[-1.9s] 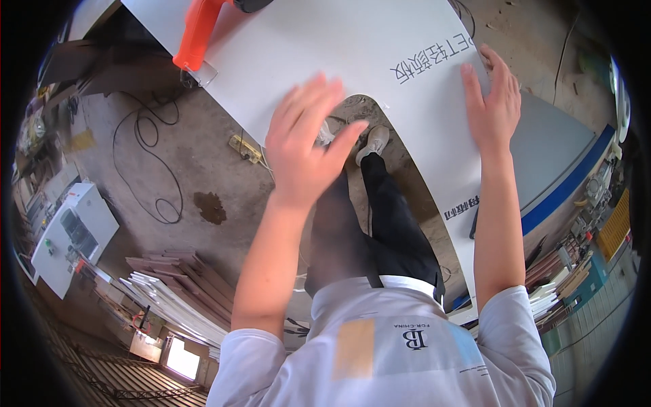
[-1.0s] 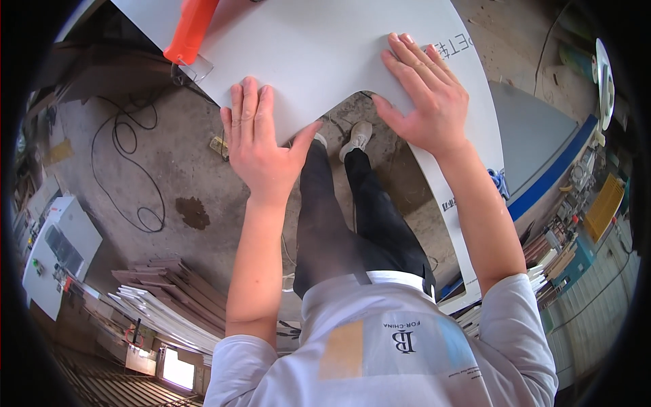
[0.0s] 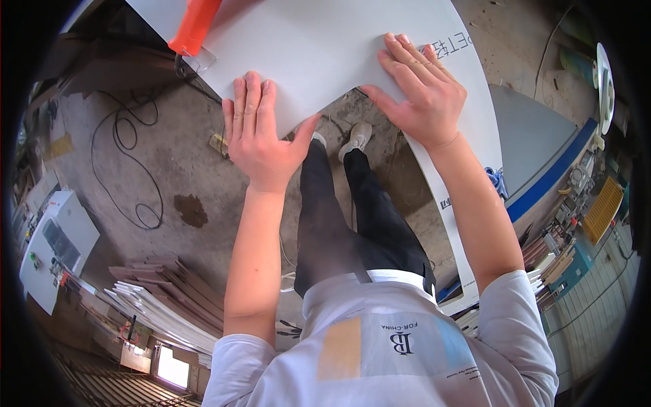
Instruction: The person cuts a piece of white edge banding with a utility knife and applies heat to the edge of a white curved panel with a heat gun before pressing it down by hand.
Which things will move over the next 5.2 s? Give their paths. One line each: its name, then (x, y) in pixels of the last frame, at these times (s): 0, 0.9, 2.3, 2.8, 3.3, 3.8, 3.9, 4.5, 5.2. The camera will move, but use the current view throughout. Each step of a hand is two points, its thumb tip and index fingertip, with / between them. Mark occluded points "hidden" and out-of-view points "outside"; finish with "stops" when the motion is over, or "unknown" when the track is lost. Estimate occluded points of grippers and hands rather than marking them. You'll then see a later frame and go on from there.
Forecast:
left hand: (314, 109)/(270, 80) (315, 108)/(272, 81) (344, 88)/(325, 48) (348, 72)/(360, 29) (341, 71)/(359, 29) (337, 75)/(366, 32) (336, 75)/(367, 31) (340, 74)/(363, 34) (355, 75)/(366, 39)
right hand: (373, 81)/(387, 55) (363, 84)/(377, 53) (469, 48)/(470, 79) (457, 48)/(462, 82) (451, 49)/(456, 79) (453, 46)/(455, 75) (452, 46)/(454, 74) (453, 47)/(455, 73) (453, 50)/(460, 74)

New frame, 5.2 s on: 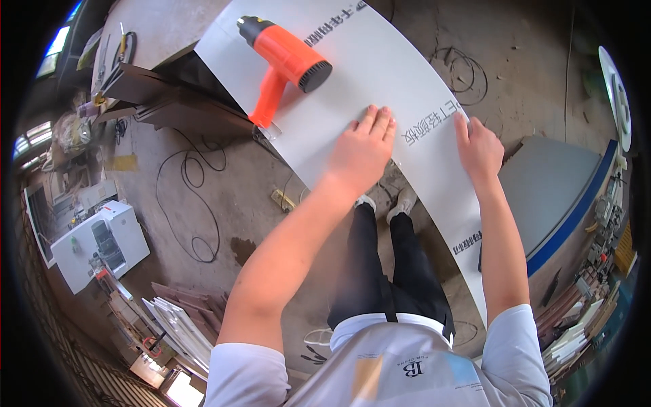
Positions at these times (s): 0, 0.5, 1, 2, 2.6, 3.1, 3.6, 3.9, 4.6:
black utility knife: (550, 288) (550, 288) (550, 288) (550, 288) (547, 286) (469, 252) (368, 195) (371, 184) (371, 179)
left hand: (383, 148)/(388, 119) (382, 145)/(390, 121) (373, 185)/(376, 161) (386, 177)/(386, 159) (413, 247)/(410, 257) (433, 250)/(433, 228) (371, 202)/(381, 207) (375, 189)/(384, 198) (373, 184)/(386, 190)
right hand: (458, 116)/(470, 136) (457, 118)/(469, 137) (455, 115)/(467, 135) (461, 121)/(470, 116) (543, 295)/(550, 294) (463, 259)/(479, 248) (383, 201)/(379, 194) (374, 174)/(371, 179) (373, 169)/(368, 176)

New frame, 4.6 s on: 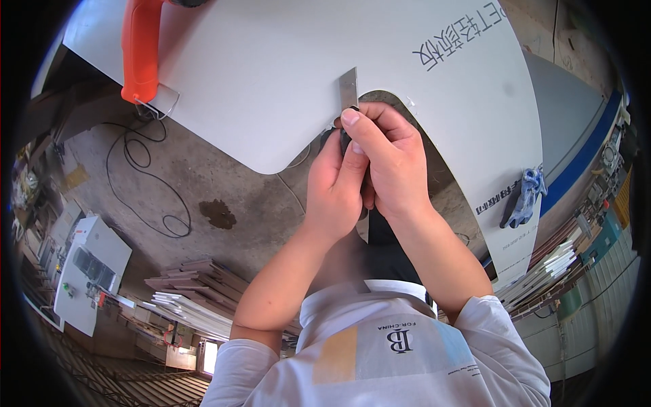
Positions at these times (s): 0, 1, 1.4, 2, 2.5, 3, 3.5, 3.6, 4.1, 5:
black utility knife: (350, 127) (351, 124) (352, 123) (355, 122) (357, 120) (356, 121) (357, 120) (359, 120) (362, 118) (390, 162)
left hand: (356, 136)/(376, 139) (358, 135)/(378, 132) (361, 131)/(377, 139) (361, 135)/(376, 125) (362, 130)/(378, 127) (361, 130)/(376, 131) (361, 131)/(376, 129) (363, 130)/(377, 129) (366, 126)/(380, 128) (398, 178)/(401, 164)
right hand: (353, 112)/(344, 121) (353, 110)/(345, 119) (357, 108)/(348, 119) (358, 107)/(350, 116) (360, 105)/(351, 113) (358, 108)/(351, 114) (359, 107)/(351, 113) (362, 106)/(353, 111) (367, 104)/(357, 111) (410, 139)/(398, 142)

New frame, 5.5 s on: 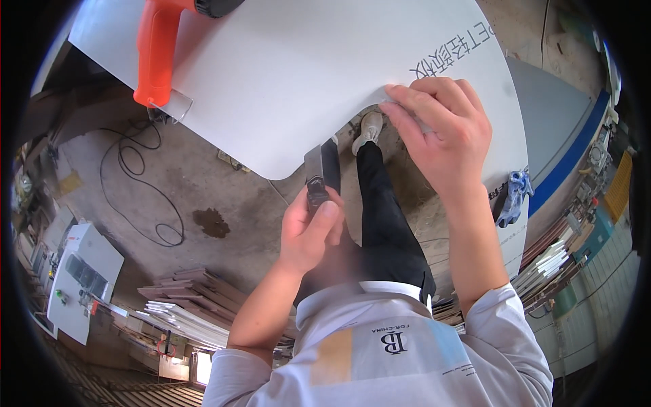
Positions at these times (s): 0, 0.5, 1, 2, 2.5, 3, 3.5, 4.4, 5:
orange heat gun: (163, 28) (163, 28) (163, 28) (151, 202) (436, 314) (448, 292) (465, 304) (446, 296) (449, 295)
black utility knife: (317, 190) (313, 196) (321, 212) (500, 246) (516, 240) stops
left hand: (332, 203)/(337, 203) (328, 206)/(335, 206) (337, 219)/(331, 201) (225, 221)/(190, 192) (424, 294)/(424, 290) (433, 295)/(436, 287) (437, 306)/(442, 292) stops
right hand: (397, 103)/(401, 95) (396, 111)/(402, 112) (368, 239)/(372, 209) (493, 238)/(496, 232) (498, 257)/(498, 254) (445, 292)/(442, 291) (470, 318)/(460, 299) (460, 302)/(452, 292) (462, 306)/(453, 295)

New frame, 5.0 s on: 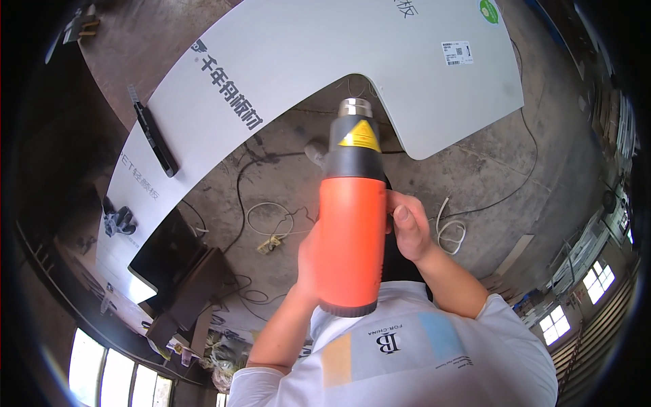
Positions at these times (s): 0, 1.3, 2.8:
orange heat gun: (352, 216) (349, 206) (360, 204)
right hand: (399, 206)/(365, 203) (414, 188)/(376, 191) (423, 178)/(385, 181)

